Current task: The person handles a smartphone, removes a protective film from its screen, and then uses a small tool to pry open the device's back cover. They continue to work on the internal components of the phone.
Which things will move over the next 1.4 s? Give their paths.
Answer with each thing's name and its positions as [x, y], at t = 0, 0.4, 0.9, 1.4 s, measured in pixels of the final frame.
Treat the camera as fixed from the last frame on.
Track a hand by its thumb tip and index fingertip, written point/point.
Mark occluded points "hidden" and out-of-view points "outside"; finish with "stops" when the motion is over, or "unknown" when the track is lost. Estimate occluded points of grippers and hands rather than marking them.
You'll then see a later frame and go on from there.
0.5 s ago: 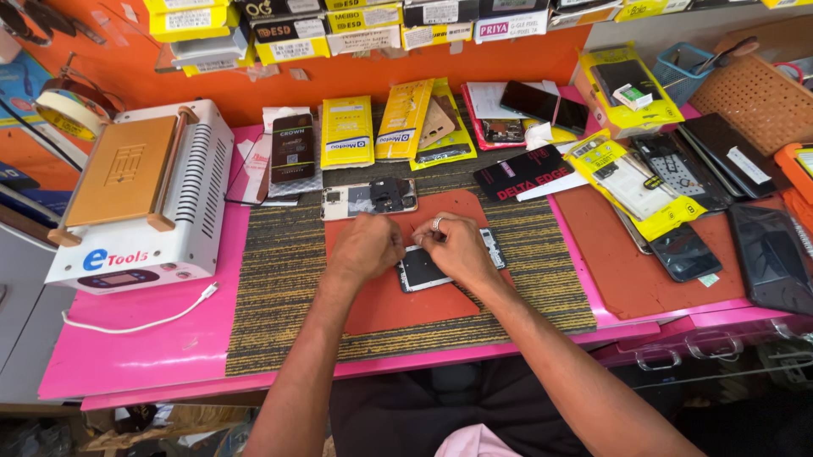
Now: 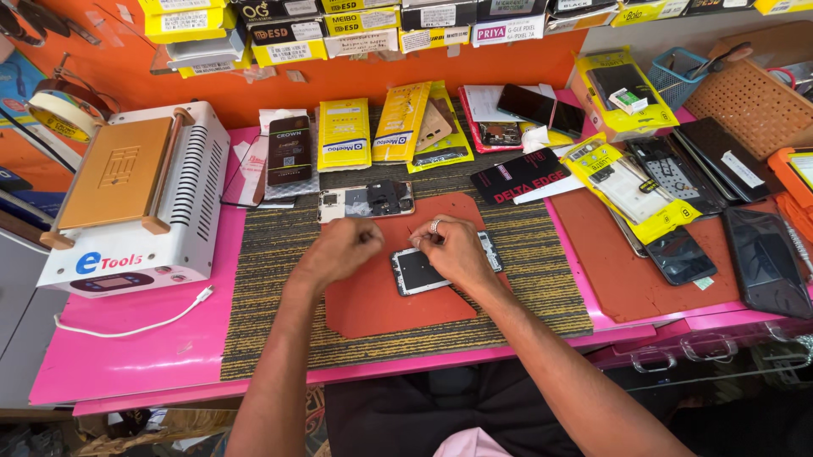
thin strip of adhesive film: [413, 244] [415, 231] [492, 214] [498, 214]
left hand: [377, 242]/[377, 241] [389, 246]/[393, 239] [452, 234]/[440, 232] [493, 231]/[465, 220]
right hand: [416, 240]/[415, 238] [427, 226]/[423, 223] [496, 213]/[495, 210] [501, 212]/[497, 209]

